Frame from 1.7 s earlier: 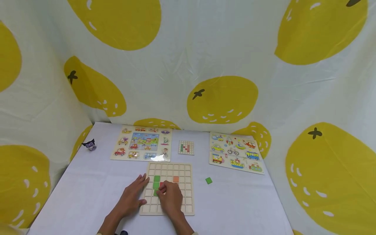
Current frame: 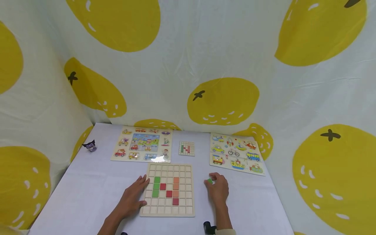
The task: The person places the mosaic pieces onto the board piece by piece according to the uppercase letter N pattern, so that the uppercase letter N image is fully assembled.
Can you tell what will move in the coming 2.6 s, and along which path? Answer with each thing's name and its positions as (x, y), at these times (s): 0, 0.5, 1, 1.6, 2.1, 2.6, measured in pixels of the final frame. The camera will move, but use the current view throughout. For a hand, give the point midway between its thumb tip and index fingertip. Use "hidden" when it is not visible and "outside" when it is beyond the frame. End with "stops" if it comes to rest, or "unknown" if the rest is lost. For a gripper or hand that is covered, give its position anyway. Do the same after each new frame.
green square mosaic tile: (210, 181) (207, 183) (204, 184) (186, 191) (168, 199) (158, 201)
right hand: (211, 180) (207, 183) (205, 185) (190, 190) (173, 199) (162, 199)

